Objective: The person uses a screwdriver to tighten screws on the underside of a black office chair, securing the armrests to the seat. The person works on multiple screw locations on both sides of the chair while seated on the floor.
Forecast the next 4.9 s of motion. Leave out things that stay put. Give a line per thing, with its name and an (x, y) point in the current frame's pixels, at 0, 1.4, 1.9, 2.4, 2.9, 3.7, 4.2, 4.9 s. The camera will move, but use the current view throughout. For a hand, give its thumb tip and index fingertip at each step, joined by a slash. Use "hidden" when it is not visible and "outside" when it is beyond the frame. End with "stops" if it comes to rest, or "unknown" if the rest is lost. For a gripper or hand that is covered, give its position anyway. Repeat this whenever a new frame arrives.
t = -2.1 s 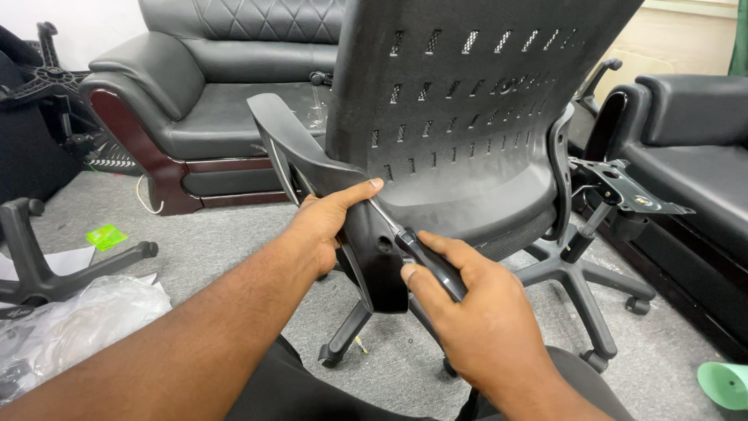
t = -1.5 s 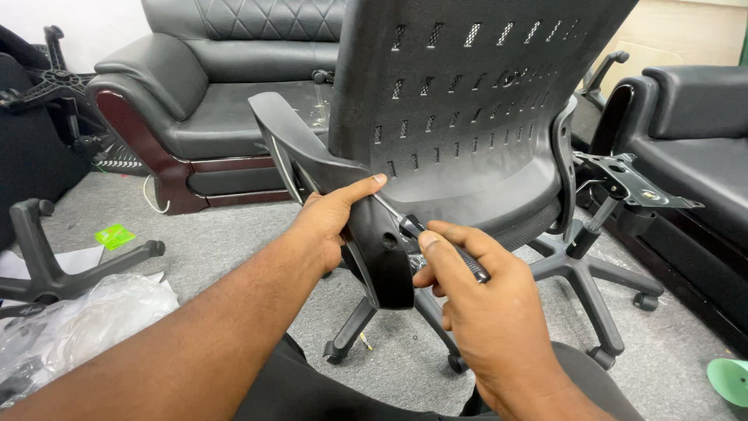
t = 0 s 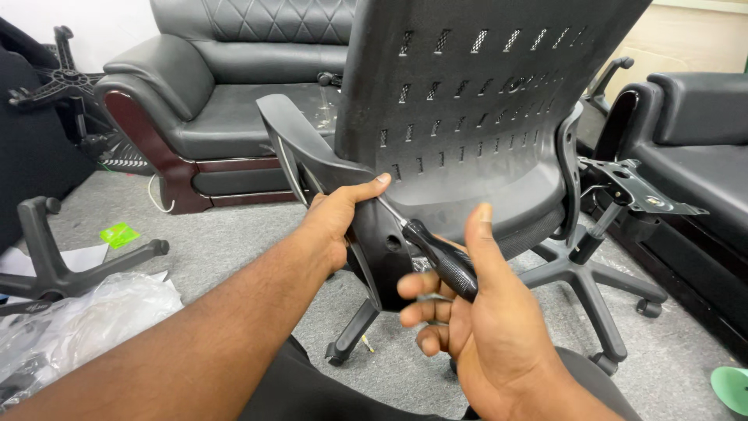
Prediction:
black-handled screwdriver: (428, 243) (434, 231) (440, 284) (435, 311) (444, 311) (456, 297) (465, 284) (450, 298)
left hand: (385, 177)/(376, 195) (392, 179)/(357, 195) (382, 193)/(389, 208) (367, 192)/(370, 210) (403, 232)/(377, 218) (406, 227)/(376, 216) (403, 226)/(374, 214) (411, 228)/(375, 215)
right hand: (457, 230)/(423, 256) (460, 216)/(441, 219) (425, 309)/(435, 257) (428, 346)/(436, 298) (458, 305)/(437, 308) (484, 277)/(437, 292) (526, 271)/(480, 297) (475, 290)/(457, 318)

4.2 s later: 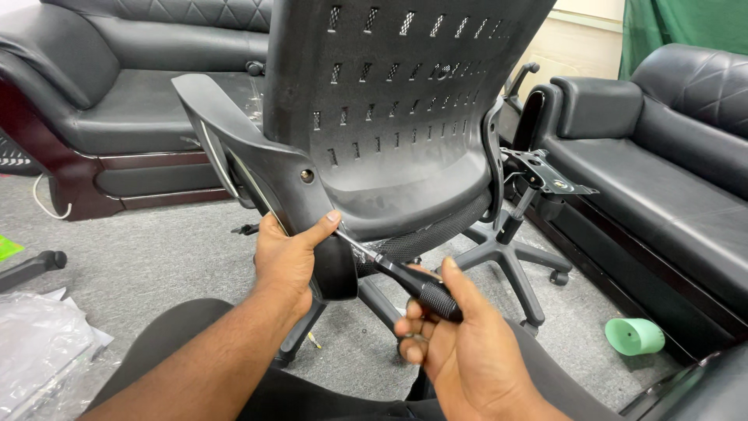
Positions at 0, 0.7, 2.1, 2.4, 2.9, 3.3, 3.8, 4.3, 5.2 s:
black-handled screwdriver: (399, 274) (385, 289) (369, 301) (365, 308) (366, 305) (365, 308) (375, 299) (384, 291) (381, 299)
left hand: (336, 219)/(305, 207) (344, 220)/(306, 208) (334, 215)/(302, 209) (335, 217)/(301, 212) (334, 217)/(301, 212) (332, 220)/(300, 214) (339, 217)/(310, 208) (341, 215)/(306, 209) (343, 229)/(329, 223)
right hand: (455, 257)/(414, 286) (409, 279)/(393, 308) (381, 280)/(346, 312) (371, 285)/(351, 314) (371, 281)/(350, 311) (367, 279)/(346, 308) (385, 285)/(364, 297) (399, 266)/(375, 290) (406, 298)/(371, 311)

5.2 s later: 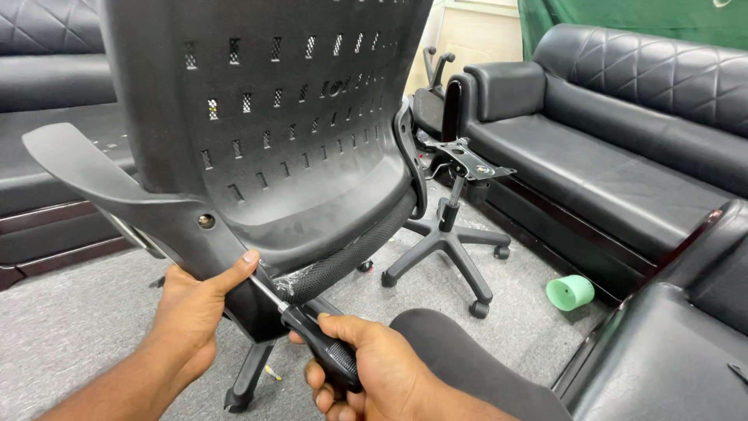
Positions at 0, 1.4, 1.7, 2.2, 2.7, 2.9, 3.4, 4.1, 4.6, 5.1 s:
black-handled screwdriver: (304, 326) (337, 324) (331, 316) (326, 318) (321, 324) (319, 321) (320, 319) (327, 300) (319, 311) (322, 308)
left hand: (255, 259)/(242, 254) (287, 254)/(271, 240) (276, 257)/(256, 252) (275, 260)/(254, 255) (272, 256)/(253, 250) (274, 257)/(245, 255) (273, 254)/(239, 256) (272, 252)/(252, 247) (277, 244)/(254, 239) (276, 244)/(251, 245)
right hand: (330, 319)/(296, 341) (359, 328)/(338, 333) (356, 306)/(328, 326) (351, 311)/(322, 325) (348, 315)/(320, 330) (342, 318)/(323, 330) (336, 316)/(328, 333) (363, 289)/(326, 306) (344, 302)/(335, 348) (348, 292)/(325, 314)

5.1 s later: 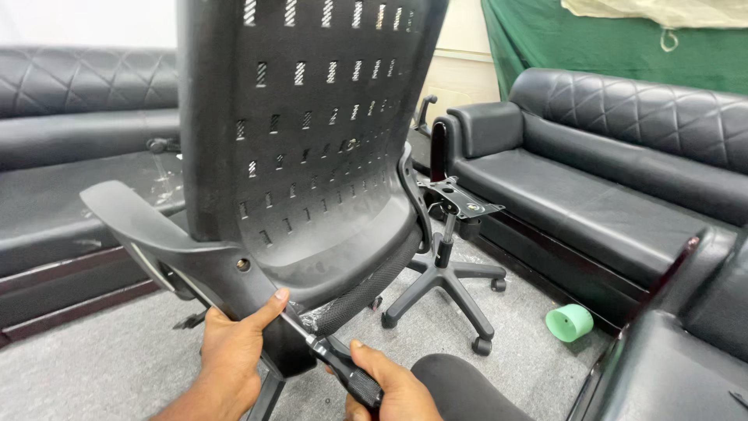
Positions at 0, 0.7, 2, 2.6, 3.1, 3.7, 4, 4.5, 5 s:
black-handled screwdriver: (331, 357) (330, 355) (322, 338) (319, 345) (319, 336) (323, 350) (319, 357) (321, 347) (320, 345)
left hand: (283, 294)/(258, 295) (279, 296)/(245, 296) (266, 290)/(248, 289) (264, 293)/(237, 290) (262, 290)/(241, 289) (260, 303)/(248, 301) (262, 306)/(239, 309) (267, 296)/(241, 299) (267, 298)/(241, 302)
right hand: (355, 339)/(334, 362) (359, 337)/(321, 369) (330, 339)/(329, 336) (345, 329)/(328, 340) (322, 345)/(333, 340) (334, 360)/(339, 361) (361, 341)/(331, 363) (331, 351)/(326, 368) (347, 335)/(338, 341)

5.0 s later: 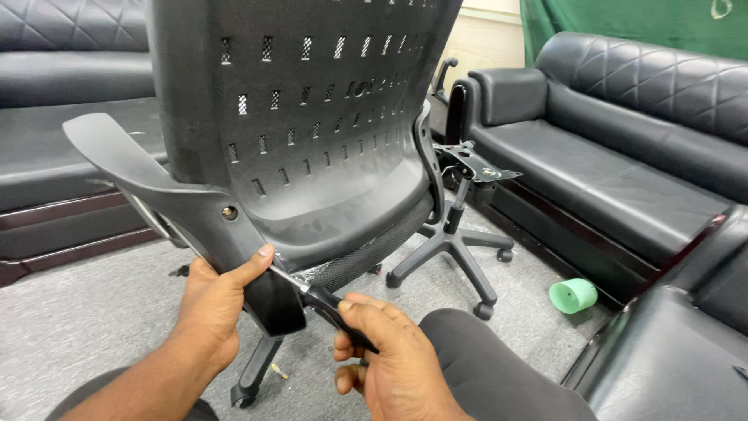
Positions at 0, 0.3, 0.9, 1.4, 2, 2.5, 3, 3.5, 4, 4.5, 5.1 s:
black-handled screwdriver: (321, 302) (310, 313) (312, 312) (315, 303) (323, 295) (322, 300) (327, 296) (326, 305) (314, 299) (310, 309) (306, 308)
right hand: (350, 294)/(341, 300) (344, 304)/(330, 338) (331, 307)/(331, 320) (331, 301)/(333, 304) (331, 295)/(338, 296) (332, 296)/(343, 300) (330, 305)/(345, 296) (330, 310)/(341, 301) (326, 307)/(334, 301) (344, 299)/(321, 321) (328, 304)/(321, 312)

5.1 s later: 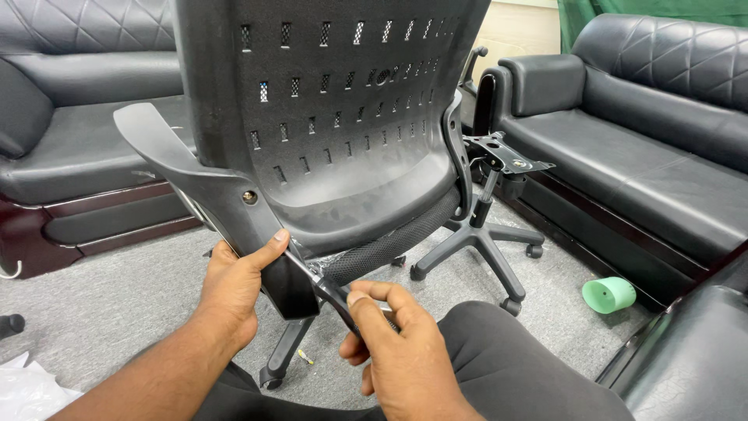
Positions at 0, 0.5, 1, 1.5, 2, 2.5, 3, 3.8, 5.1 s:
black-handled screwdriver: (333, 295) (342, 294) (333, 296) (340, 304) (346, 299) (345, 293) (341, 296) (345, 292) (336, 279)
right hand: (355, 291)/(347, 299) (348, 295)/(352, 303) (364, 294)/(343, 305) (370, 303)/(342, 322) (386, 285)/(359, 299) (372, 280)/(349, 284) (326, 309)/(332, 284) (378, 274)/(351, 288) (349, 280)/(355, 284)

